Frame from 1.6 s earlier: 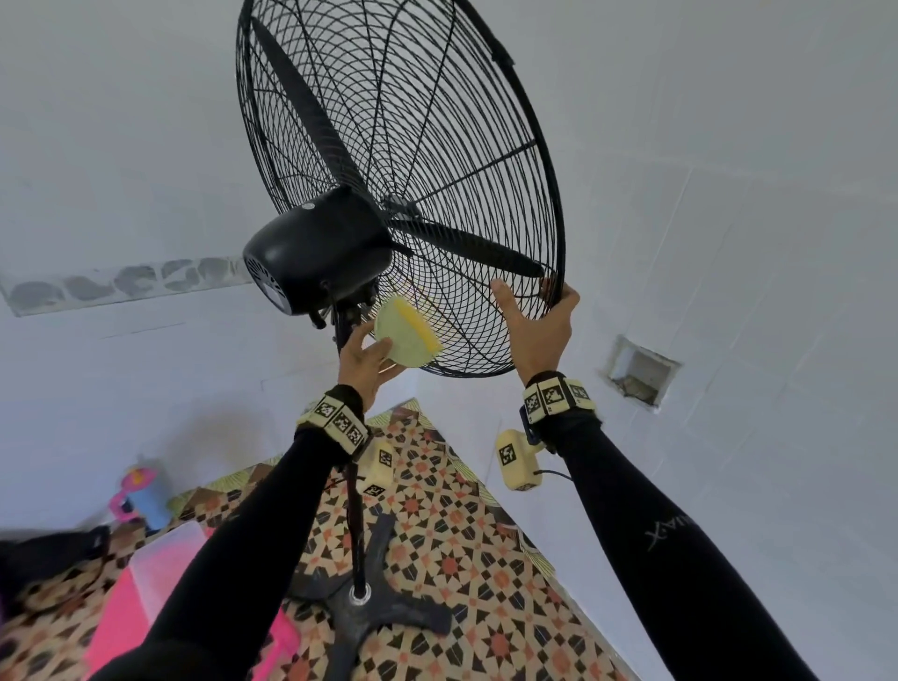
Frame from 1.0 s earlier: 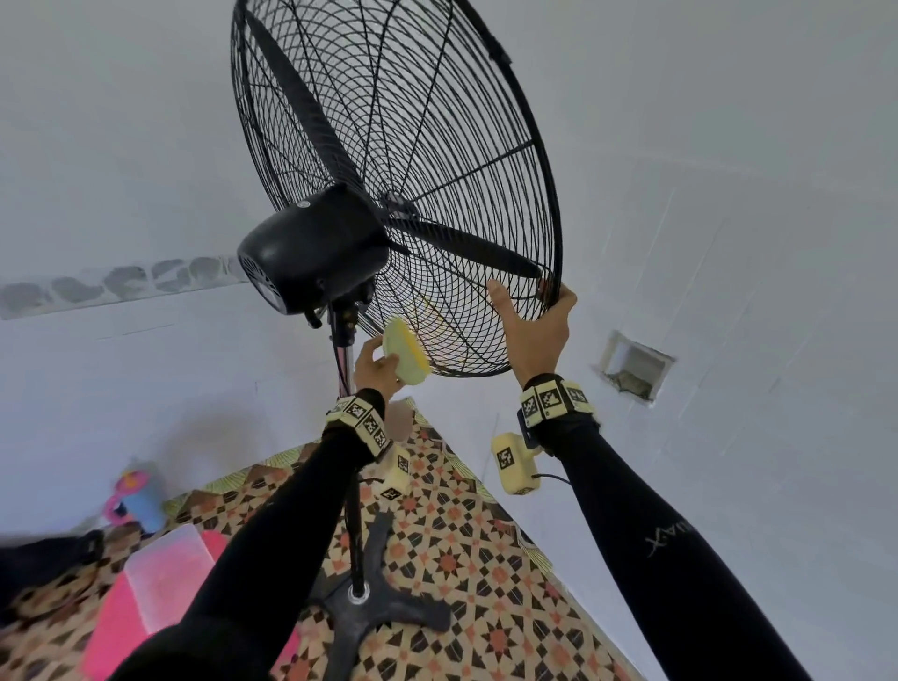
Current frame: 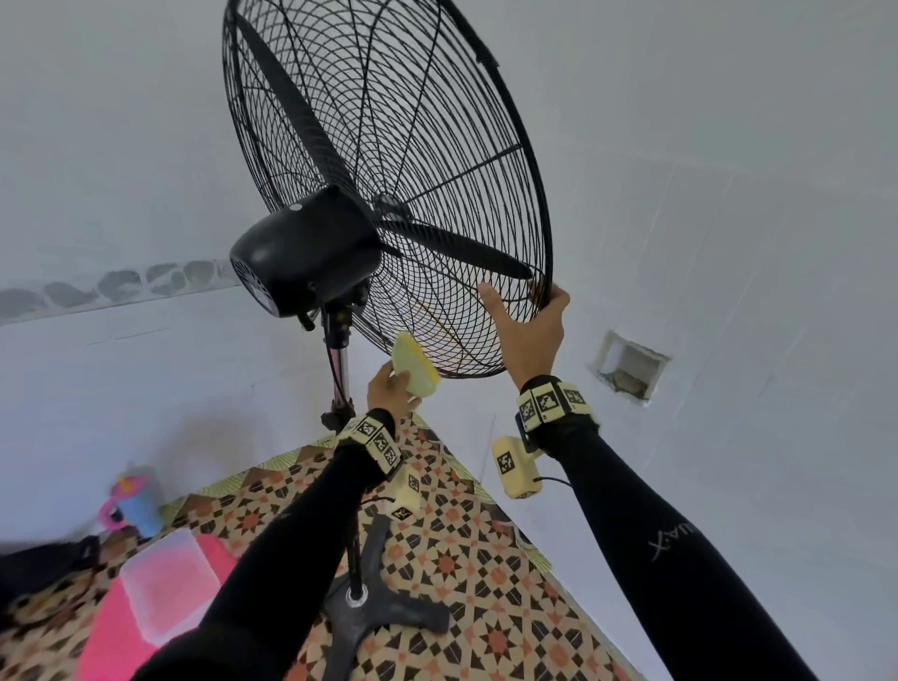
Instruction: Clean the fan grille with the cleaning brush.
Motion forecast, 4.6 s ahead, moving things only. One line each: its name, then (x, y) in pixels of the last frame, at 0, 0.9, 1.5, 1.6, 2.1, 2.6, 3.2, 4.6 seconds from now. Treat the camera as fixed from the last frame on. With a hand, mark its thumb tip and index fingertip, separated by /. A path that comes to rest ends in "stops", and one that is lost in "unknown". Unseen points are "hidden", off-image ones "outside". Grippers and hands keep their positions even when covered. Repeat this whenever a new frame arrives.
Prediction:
yellow-green cleaning brush: (414, 365) (420, 370) (433, 385) (447, 382) (452, 382) (451, 387) (451, 393) (491, 393)
black pedestal fan: (382, 213) (380, 215) (390, 216) (389, 218) (395, 220) (400, 223) (439, 234) (451, 236)
left hand: (406, 378)/(397, 366) (411, 383)/(405, 370) (429, 399)/(414, 383) (444, 395)/(430, 379) (446, 395)/(436, 379) (448, 406)/(436, 387) (462, 398)/(457, 410) (496, 421)/(482, 401)
right hand: (486, 287)/(535, 284) (493, 288)/(531, 281) (496, 298)/(528, 289) (496, 298)/(528, 289) (504, 298)/(531, 288) (507, 299)/(533, 291) (517, 300)/(535, 288) (521, 303)/(535, 288)

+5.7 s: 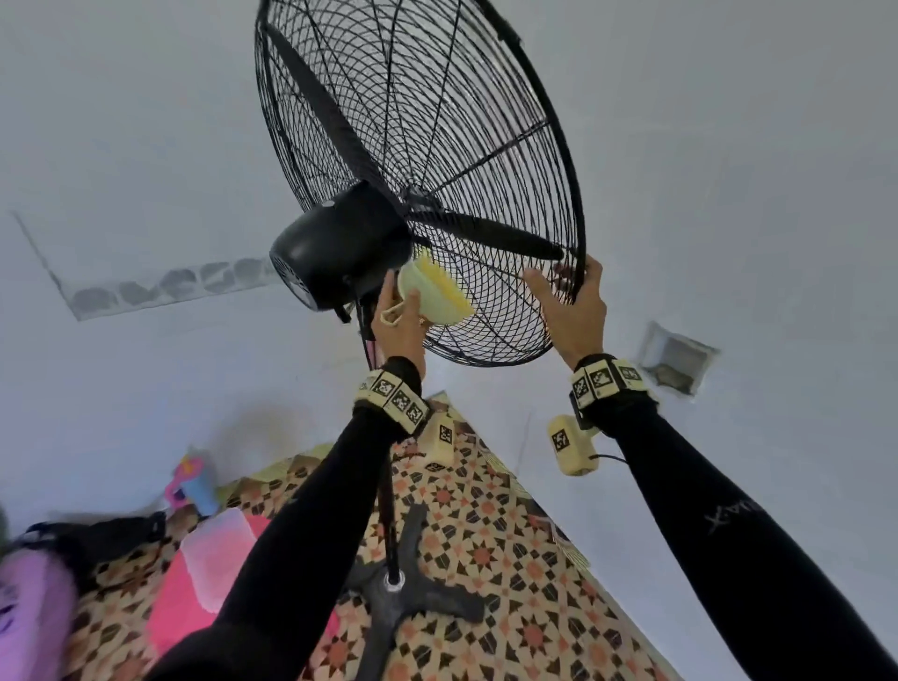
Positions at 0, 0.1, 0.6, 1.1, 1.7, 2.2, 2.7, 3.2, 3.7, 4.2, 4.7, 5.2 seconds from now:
yellow-green cleaning brush: (432, 291) (427, 298) (430, 311) (431, 301) (424, 302) (428, 304) (448, 318) (460, 329) (481, 353) (501, 375) (466, 382) (474, 400)
black pedestal fan: (411, 208) (409, 207) (406, 207) (411, 209) (405, 208) (408, 208) (412, 209) (414, 212) (416, 211) (432, 215) (449, 227) (420, 223)
left hand: (416, 293)/(400, 279) (406, 292)/(394, 280) (406, 294)/(404, 279) (403, 292)/(400, 280) (397, 297)/(390, 283) (401, 300)/(394, 285) (422, 318)/(411, 301) (439, 335)/(427, 316) (464, 362)/(449, 344) (478, 380)/(466, 362) (437, 398)/(436, 384) (482, 425)/(470, 401)
right hand: (529, 270)/(568, 257) (529, 271)/(568, 259) (525, 274)/(565, 263) (527, 275)/(568, 261) (521, 273)/(563, 261) (521, 276)/(562, 264) (524, 276)/(566, 264) (524, 280)/(564, 267) (523, 283)/(563, 268) (538, 289)/(568, 275) (505, 302)/(552, 287) (497, 305)/(535, 285)

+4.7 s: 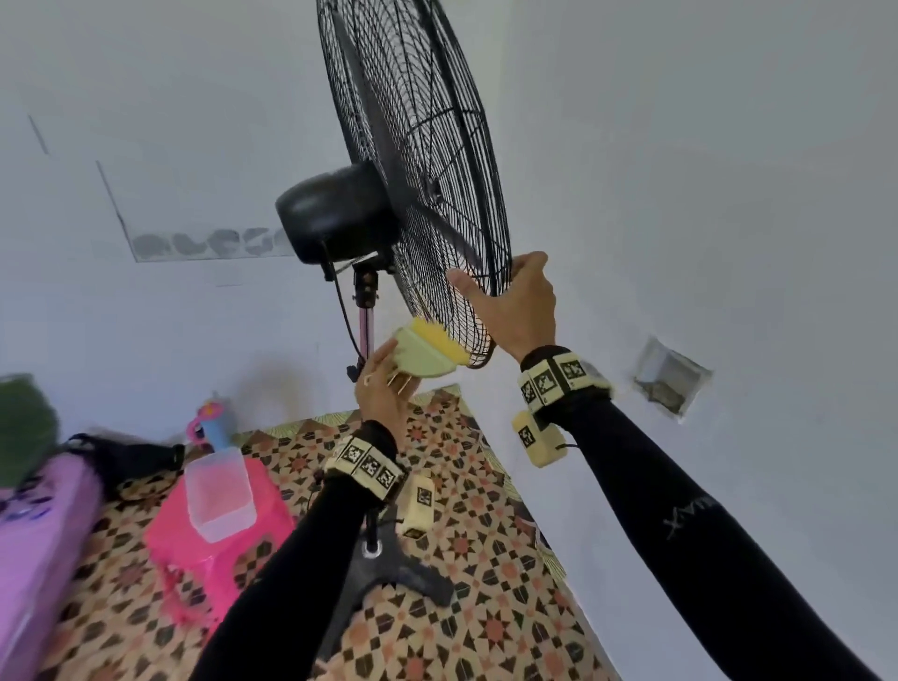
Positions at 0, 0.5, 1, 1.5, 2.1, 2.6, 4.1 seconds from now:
yellow-green cleaning brush: (427, 350) (432, 367) (404, 355) (430, 360) (408, 302) (394, 243) (398, 262)
black pedestal fan: (411, 198) (390, 192) (399, 195) (398, 194) (392, 189) (382, 184) (379, 180)
left hand: (397, 359)/(400, 347) (432, 390)/(430, 369) (411, 382)/(406, 367) (416, 381)/(410, 371) (385, 315)/(369, 307) (370, 250)/(368, 249) (381, 250)/(383, 249)
right hand: (452, 271)/(509, 269) (445, 274)/(494, 265) (451, 273)/(503, 271) (455, 273)/(503, 275) (448, 267)/(519, 252) (454, 236)/(532, 225) (452, 238)/(527, 229)

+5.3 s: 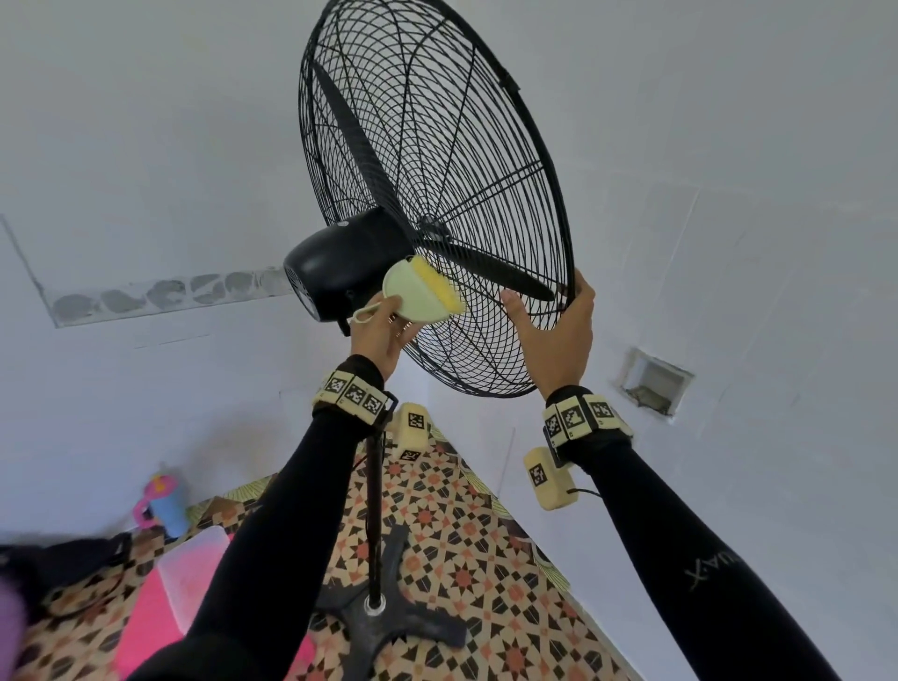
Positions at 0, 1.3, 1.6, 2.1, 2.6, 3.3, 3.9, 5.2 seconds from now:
yellow-green cleaning brush: (421, 291) (438, 320) (434, 302) (450, 310) (452, 331) (457, 330) (441, 310) (463, 309)
black pedestal fan: (422, 236) (425, 237) (422, 238) (430, 238) (438, 241) (440, 242) (440, 242) (454, 243)
left hand: (402, 305)/(396, 297) (423, 332)/(414, 323) (414, 319)/(409, 308) (427, 327)/(420, 318) (434, 344)/(428, 340) (439, 325)/(427, 301) (420, 324)/(409, 302) (440, 316)/(427, 291)
right hand: (512, 289)/(571, 275) (511, 292)/(571, 278) (508, 293)/(570, 278) (511, 300)/(572, 281) (543, 294)/(575, 280) (550, 296)/(573, 281) (546, 300)/(570, 283) (571, 300)/(566, 283)

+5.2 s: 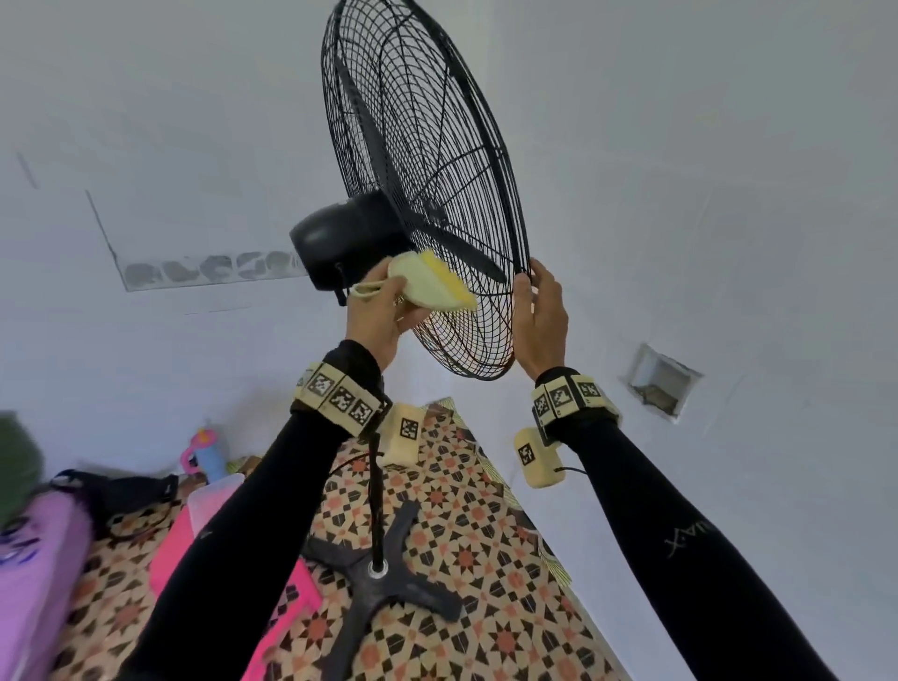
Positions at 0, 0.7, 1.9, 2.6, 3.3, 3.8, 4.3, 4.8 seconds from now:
yellow-green cleaning brush: (428, 281) (449, 310) (489, 374) (490, 345) (472, 349) (484, 334) (494, 334) (495, 340)
black pedestal fan: (420, 219) (423, 223) (436, 227) (439, 231) (436, 230) (430, 228) stops
left hand: (404, 285)/(397, 264) (417, 304)/(421, 302) (462, 356)/(463, 359) (462, 348)/(455, 343) (453, 370)/(449, 339) (457, 350)/(453, 331) (469, 360)/(467, 319) (469, 363)/(468, 322)
right hand: (525, 276)/(531, 262) (513, 281)/(520, 275) stops

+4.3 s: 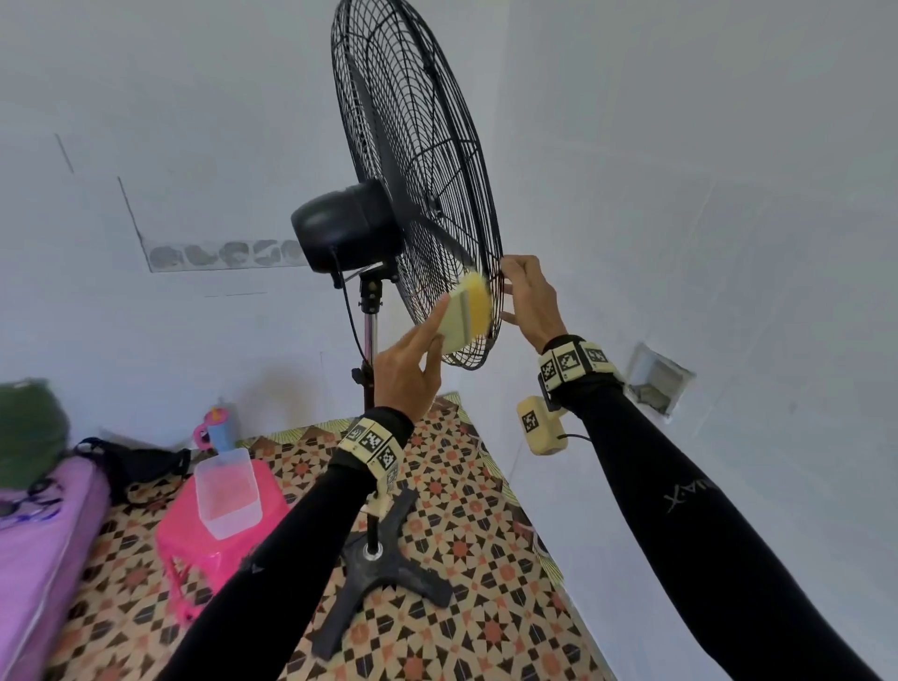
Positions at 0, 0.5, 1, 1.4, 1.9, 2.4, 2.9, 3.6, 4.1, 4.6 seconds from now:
yellow-green cleaning brush: (464, 313) (467, 320) (461, 309) (457, 342) (367, 249) (393, 243) (381, 238) (396, 255) (384, 247) (381, 245)
black pedestal fan: (411, 211) (411, 211) (411, 213) (411, 213) (378, 202) (365, 191) (362, 191) (367, 192) (365, 192) (376, 194)
left hand: (442, 338)/(438, 297) (443, 342)/(441, 301) (439, 332)/(433, 289) (433, 345)/(425, 331) (347, 253)/(328, 250) (376, 235)/(374, 228) (355, 228)/(357, 228) (368, 245)/(366, 242) (357, 241)/(356, 238) (355, 242)/(356, 242)
right hand: (503, 258)/(500, 265) (510, 248)/(502, 266) (509, 249)/(501, 270) (505, 249)/(503, 263) (436, 194)/(498, 172) (439, 187)/(495, 171) (434, 190)/(488, 175) (435, 193)/(491, 178) (424, 190)/(489, 177) (464, 193)/(496, 192)

